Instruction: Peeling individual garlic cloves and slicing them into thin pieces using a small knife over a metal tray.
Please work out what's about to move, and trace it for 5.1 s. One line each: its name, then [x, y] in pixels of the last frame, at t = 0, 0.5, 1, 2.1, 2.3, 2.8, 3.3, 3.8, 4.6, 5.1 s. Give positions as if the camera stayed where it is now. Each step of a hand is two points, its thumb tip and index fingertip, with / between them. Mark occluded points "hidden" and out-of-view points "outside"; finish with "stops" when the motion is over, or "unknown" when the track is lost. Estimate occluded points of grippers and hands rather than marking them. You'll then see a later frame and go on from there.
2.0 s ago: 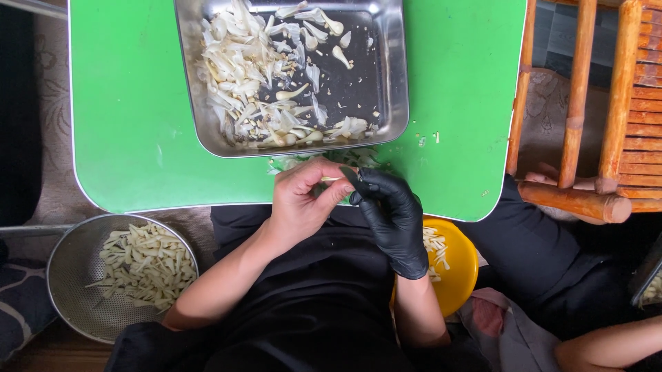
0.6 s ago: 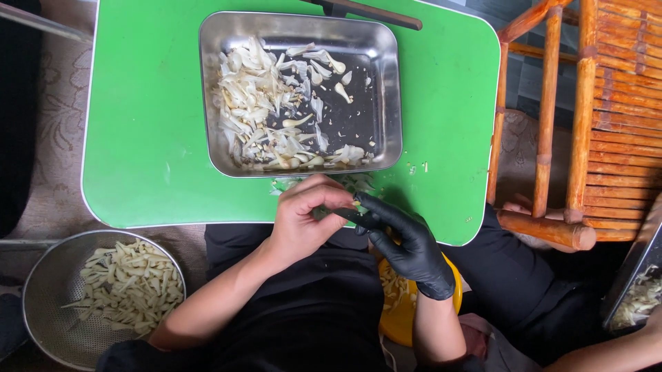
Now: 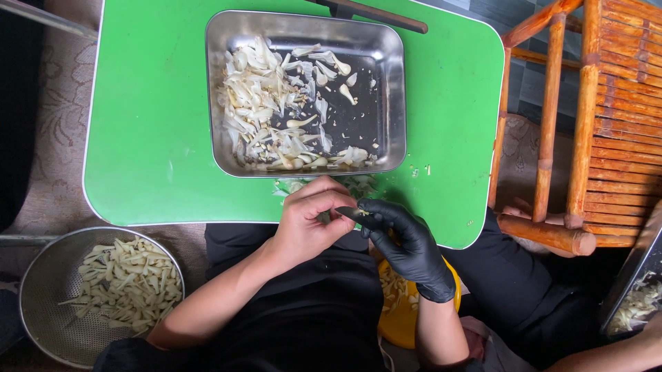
small knife with yellow handle: [374, 222] [401, 213] [421, 213] [419, 222] [419, 224] [421, 233] [339, 247] [346, 243] [347, 237] [347, 232]
garlic clove: [357, 211] [359, 210] [276, 211] hidden hidden hidden hidden hidden hidden hidden
garlic clove: hidden hidden hidden hidden hidden [304, 191] [315, 212] [322, 212] [320, 213] [327, 215]
left hand: [356, 209]/[360, 213] [362, 212]/[366, 205] [268, 202]/[307, 179] [287, 133]/[292, 127] [296, 134]/[301, 127] [299, 198]/[311, 175] [310, 215]/[313, 209] [316, 217]/[321, 207] [324, 224]/[324, 215] [331, 223]/[329, 217]
right hand: [375, 229]/[367, 203] [399, 210]/[404, 183] [425, 212]/[430, 172] [424, 217]/[423, 179] [424, 219]/[423, 178] [428, 232]/[419, 188] [341, 259]/[341, 214] [341, 254]/[343, 214] [343, 251]/[345, 219] [344, 242]/[351, 223]

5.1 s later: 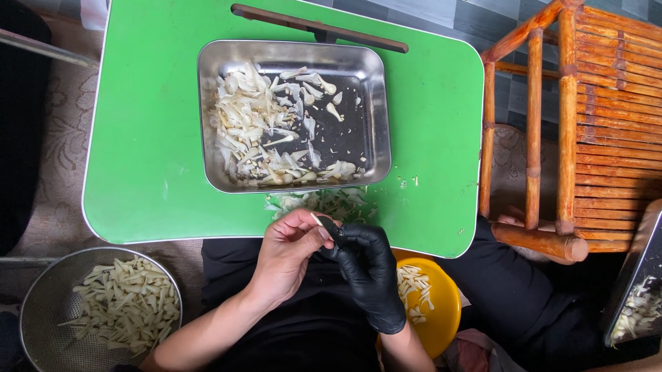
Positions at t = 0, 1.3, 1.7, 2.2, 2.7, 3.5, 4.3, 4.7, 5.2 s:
small knife with yellow handle: [342, 243] [358, 246] [353, 245] [352, 246] [394, 232] [403, 230] [427, 226] [447, 209] [359, 240]
garlic clove: [322, 226] [338, 227] [335, 228] [332, 231] hidden hidden hidden hidden hidden
small pile of garlic peels: [319, 203] [319, 203] [319, 203] [319, 203] [319, 203] [319, 203] [345, 206] [363, 199] [368, 198]
left hand: [326, 234]/[324, 228] [334, 233]/[335, 221] [330, 239]/[334, 231] [340, 245]/[336, 245] [112, 332]/[134, 309] [291, 178]/[308, 174] [358, 247]/[362, 239] [383, 236]/[386, 232] [331, 236]/[329, 223]
right hand: [340, 253]/[346, 234] [358, 251]/[353, 220] [350, 259]/[348, 226] [350, 254]/[352, 238] [396, 224]/[396, 187] [403, 224]/[402, 189] [433, 214]/[413, 208] [430, 205]/[415, 199] [359, 247]/[348, 211]

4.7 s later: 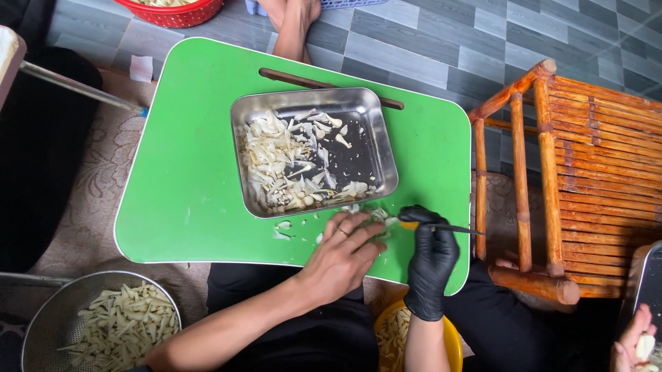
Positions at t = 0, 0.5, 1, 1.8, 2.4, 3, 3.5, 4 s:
small knife with yellow handle: [437, 226] [362, 253] [338, 253] [336, 255] [357, 241] [343, 255] [343, 252] [343, 259]
garlic clove: hidden [336, 240] [322, 234] [327, 235] [327, 235] [329, 236] stops
left hand: [382, 249]/[385, 247] [337, 251]/[336, 238] [328, 249]/[318, 241] [328, 249]/[317, 242] [325, 241]/[326, 232] [328, 243]/[326, 235] [328, 243]/[331, 236] [323, 242]/[328, 238]
right hand: [422, 223]/[409, 218] [362, 259]/[352, 228] [334, 273]/[334, 236] [334, 274]/[336, 239] [358, 254]/[353, 225] [342, 273]/[341, 239] stops

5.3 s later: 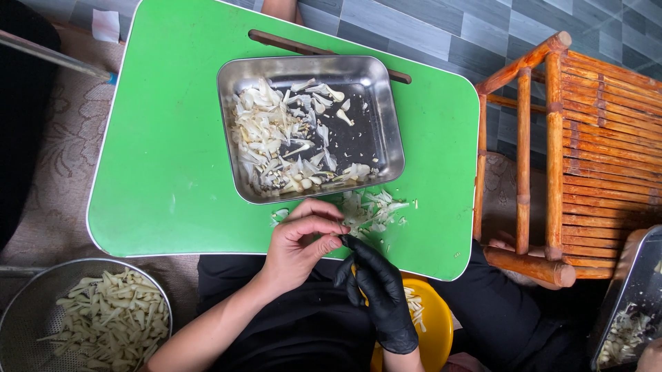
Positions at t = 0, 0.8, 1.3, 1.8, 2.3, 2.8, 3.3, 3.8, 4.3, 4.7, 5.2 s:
small knife with yellow handle: [351, 258] [357, 258] [357, 252] [415, 228] [422, 224] [421, 227] [421, 224] [422, 225] [390, 248] [340, 271] [334, 269]
rectangular metal tray: [310, 127] [310, 127] [310, 127] [310, 127] [310, 127] [310, 127] [320, 136] [317, 140] [310, 140] stops
garlic clove: [340, 232] [341, 243] [342, 247] [329, 240] [45, 355] hidden hidden hidden hidden hidden hidden
garlic clove: hidden hidden hidden hidden hidden hidden hidden [311, 192] [331, 213] [323, 249] [317, 247]
left hand: [343, 243]/[344, 233] [342, 253]/[342, 243] [342, 253]/[337, 253] [327, 232]/[341, 231] [212, 288]/[187, 263] [299, 184]/[305, 179] [265, 194]/[301, 193] [291, 199]/[311, 189] [325, 231]/[338, 211] [321, 261]/[327, 244] [310, 263]/[317, 245]
right hand: [356, 272]/[346, 239] [357, 274]/[356, 239] [358, 268]/[357, 240] [418, 236]/[426, 202] [424, 233]/[432, 198] [425, 235]/[433, 202] [421, 230]/[428, 196] [421, 231]/[429, 197] [389, 257]/[394, 217] [333, 290]/[333, 248] [329, 287]/[329, 248]

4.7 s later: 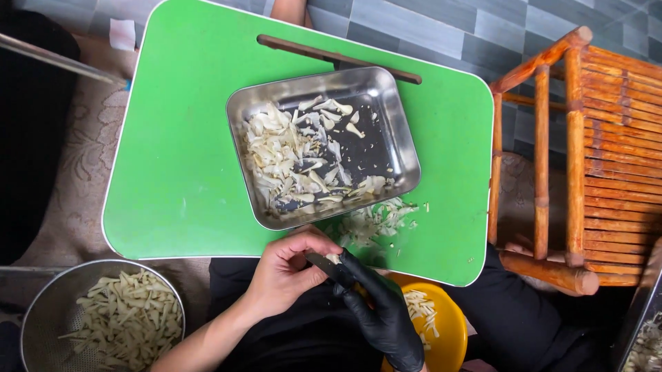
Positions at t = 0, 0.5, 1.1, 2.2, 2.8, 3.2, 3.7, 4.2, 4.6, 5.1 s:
small knife with yellow handle: [350, 280] [343, 278] [343, 275] [354, 277] [339, 269] [337, 271] [336, 268] [347, 268] [337, 265] [342, 273]
garlic clove: [332, 258] [326, 256] [327, 257] [333, 256] [326, 251] [324, 257] [325, 256] [323, 249] [318, 254] [324, 262]
left hand: [330, 270]/[336, 254] [319, 272]/[326, 254] [323, 268]/[327, 254] [327, 264]/[336, 252] [321, 260]/[326, 243] [321, 264]/[322, 248] [327, 262]/[320, 260] [315, 250]/[327, 238] [315, 254]/[324, 251] [322, 262]/[319, 266]
right hand: [342, 300]/[342, 257] [338, 295]/[338, 257] [334, 285]/[338, 255] [355, 277]/[352, 252] [342, 289]/[342, 247] [339, 291]/[337, 252] [335, 285]/[335, 250] [352, 281]/[349, 244] [340, 286]/[338, 249] [346, 290]/[341, 254]

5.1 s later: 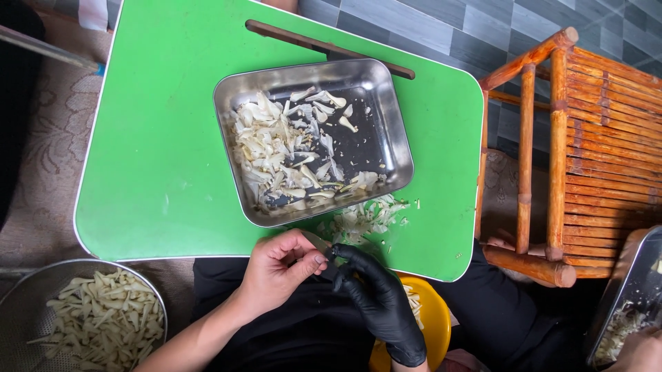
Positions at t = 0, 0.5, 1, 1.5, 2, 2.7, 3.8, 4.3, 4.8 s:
small knife with yellow handle: [341, 269] [369, 264] [345, 276] [342, 272] [341, 263] [376, 266] [410, 247] [405, 251] [339, 271]
garlic clove: hidden hidden hidden hidden hidden hidden hidden [313, 205] [322, 249]
left hand: [322, 259]/[319, 263] [317, 255]/[333, 250] [332, 266]/[330, 246] [337, 263]/[333, 257] [334, 260]/[330, 252] [337, 264]/[338, 255] [282, 195]/[298, 197] [317, 214]/[319, 205] [324, 262]/[330, 248]
right hand: [345, 286]/[340, 250] [371, 263]/[364, 227] [351, 294]/[344, 255] [341, 288]/[341, 249] [340, 278]/[341, 251] [376, 261]/[384, 220] [413, 247]/[418, 211] [408, 250]/[409, 211] [336, 291]/[335, 246]

